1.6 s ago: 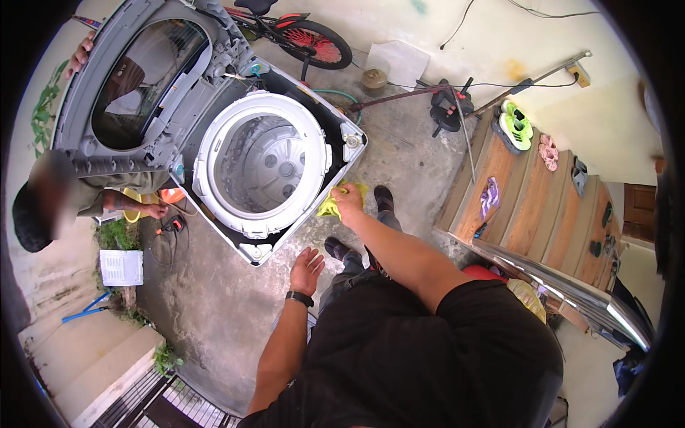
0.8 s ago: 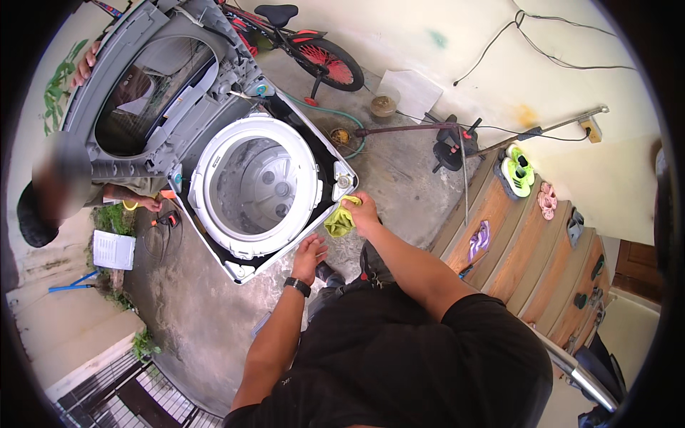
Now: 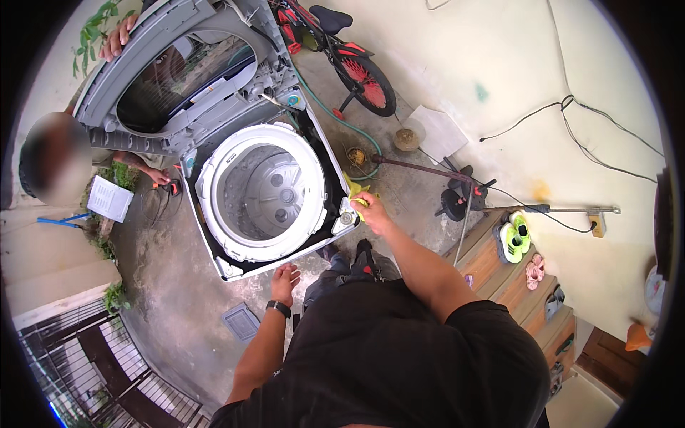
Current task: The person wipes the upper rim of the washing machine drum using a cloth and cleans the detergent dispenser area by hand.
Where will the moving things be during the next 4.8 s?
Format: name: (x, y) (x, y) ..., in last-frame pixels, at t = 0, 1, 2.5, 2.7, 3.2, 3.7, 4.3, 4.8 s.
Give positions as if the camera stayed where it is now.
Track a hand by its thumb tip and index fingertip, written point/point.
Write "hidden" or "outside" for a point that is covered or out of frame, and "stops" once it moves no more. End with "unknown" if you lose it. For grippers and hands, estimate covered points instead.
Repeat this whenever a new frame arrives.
yellow-green cleaning cloth: (356, 196) (349, 168) (350, 186) (350, 187) (344, 168) (336, 151) (327, 125) (314, 105)
left hand: (290, 266)/(293, 263) (303, 263)/(303, 264) (313, 275)/(316, 274) (317, 260)/(319, 260) (308, 265)/(311, 266) (316, 278)/(318, 278) (336, 277)/(337, 278) (333, 275)/(334, 275)
right hand: (350, 202)/(352, 199) (325, 150)/(325, 147) (352, 204)/(351, 192) (352, 203)/(351, 191) (342, 177)/(343, 167) (325, 138)/(326, 134) (320, 147)/(324, 135) (307, 114)/(312, 112)

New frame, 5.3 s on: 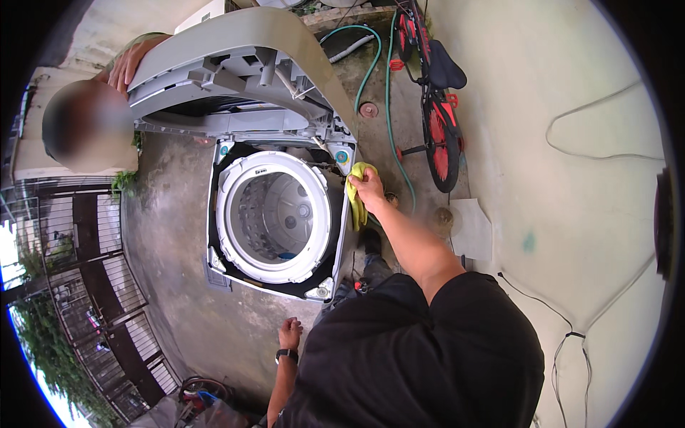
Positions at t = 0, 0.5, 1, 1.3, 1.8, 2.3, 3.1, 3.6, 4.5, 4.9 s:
yellow-green cleaning cloth: (356, 193) (362, 175) (358, 185) (369, 154) (359, 163) (355, 219) (353, 249) (336, 303) (287, 343) (282, 341)
left hand: (296, 318)/(297, 317) (298, 320)/(299, 318) (305, 326)/(305, 325) (297, 317)/(299, 316) (300, 324)/(301, 323) (300, 318)/(302, 316) (301, 325)/(303, 324) (279, 334)/(280, 330) (284, 348)/(280, 337) (284, 350)/(277, 337)
right hand: (348, 176)/(353, 175) (359, 164)/(363, 165) (354, 175)/(357, 172) (352, 156)/(357, 155) (354, 144)/(359, 145) (348, 200)/(352, 201) (347, 239)/(349, 234) (330, 301)/(331, 295) (302, 357)/(294, 330) (293, 352)/(284, 326)

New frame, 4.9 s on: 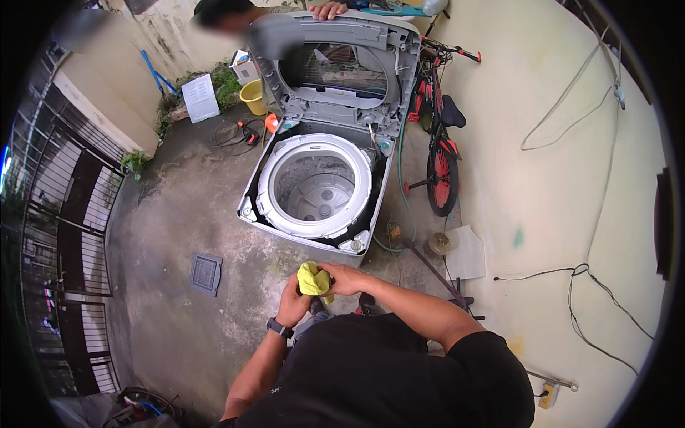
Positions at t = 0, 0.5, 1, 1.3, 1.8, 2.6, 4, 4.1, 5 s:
yellow-green cleaning cloth: (314, 280) (255, 267) (245, 276) (228, 274) (197, 250) (191, 224) (275, 145) stops
left hand: (316, 288)/(311, 270) (254, 273)/(249, 262) (237, 282)/(228, 280) (215, 274)/(220, 268) (191, 254)/(186, 246) (175, 228)/(180, 223) (289, 129)/(290, 133) stops
right hand: (321, 297)/(316, 268) (267, 277)/(274, 264) (247, 266)/(254, 261) (242, 260)/(247, 248) (190, 246)/(191, 248) (184, 220)/(186, 219) (224, 314)/(233, 322) (224, 314)/(233, 322) (227, 309)/(238, 317)

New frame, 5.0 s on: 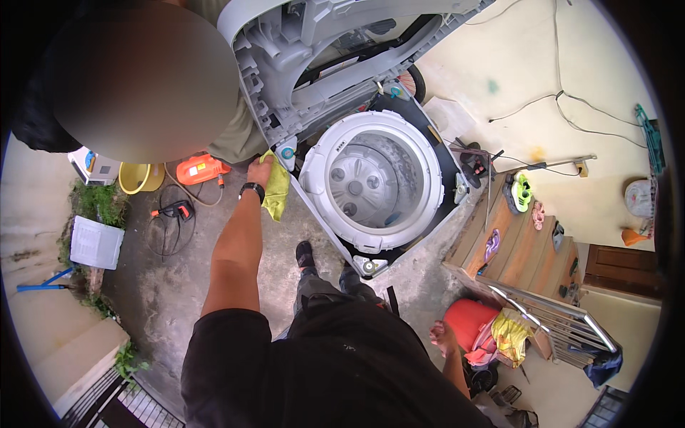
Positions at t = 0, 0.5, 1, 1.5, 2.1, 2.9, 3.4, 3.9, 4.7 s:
yellow-green cleaning cloth: (275, 187) (280, 187) (282, 200) (281, 296) (477, 283) (462, 266) (427, 260) (447, 253) (442, 230)
left hand: (270, 158)/(267, 160) (271, 155)/(270, 157) (287, 178)/(283, 180) (276, 273)/(272, 275) (489, 268)/(488, 264) (461, 257)/(458, 255) (417, 254)/(417, 254) (446, 251)/(441, 248) (433, 266)/(426, 258)
right hand: (430, 329)/(435, 323) (425, 331)/(430, 325) (426, 319)/(431, 312) (430, 314)/(431, 308) (475, 293)/(474, 270) (466, 266)/(463, 250) (437, 259)/(441, 250) (460, 245)/(454, 237) (454, 213)/(449, 209)

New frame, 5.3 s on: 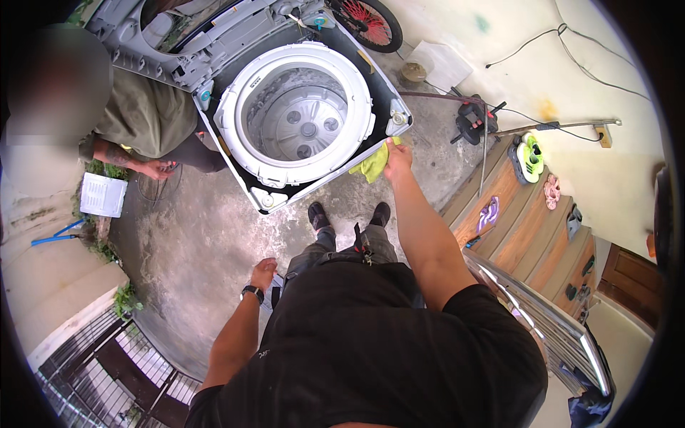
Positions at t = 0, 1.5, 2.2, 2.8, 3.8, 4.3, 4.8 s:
yellow-green cleaning cloth: (375, 162) (349, 180) (283, 220) (287, 214) (333, 207) (366, 227) (417, 240)
left hand: (275, 262)/(276, 259) (272, 260)/(273, 257) (274, 243)/(278, 238) (289, 219)/(292, 218) (321, 218)/(309, 202) (356, 218)/(356, 204) (412, 226)/(417, 212)
right hand: (388, 137)/(392, 145) (356, 166)/(361, 169) (289, 206)/(292, 209) (293, 203)/(299, 207) (338, 192)/(337, 192) (388, 241)/(388, 230) (428, 246)/(433, 221)

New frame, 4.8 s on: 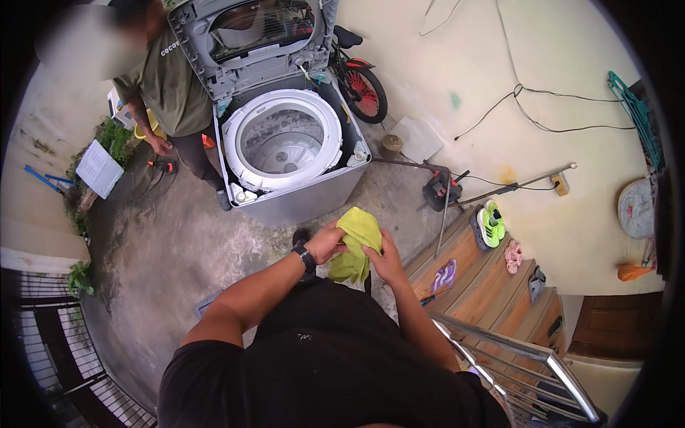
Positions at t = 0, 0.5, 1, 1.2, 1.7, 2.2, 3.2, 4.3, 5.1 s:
yellow-green cleaning cloth: (355, 244) (385, 204) (406, 151) (385, 141) (362, 142) (359, 148) (360, 138) (355, 125) (340, 109)
left hand: (351, 230)/(358, 222) (362, 217)/(366, 210) (333, 184)/(334, 183) (318, 179)/(316, 179) (319, 199)/(317, 202) (292, 210)/(292, 212) (288, 209)/(291, 219) (289, 212)/(292, 221) (286, 216)/(290, 223)
right hand: (363, 248)/(370, 229) (410, 189)/(402, 185) (415, 144)/(411, 142) (386, 135)/(382, 137) (366, 151)/(360, 146) (360, 154)/(362, 145) (357, 137)/(358, 134) (357, 137)/(356, 133) (335, 107)/(337, 104)

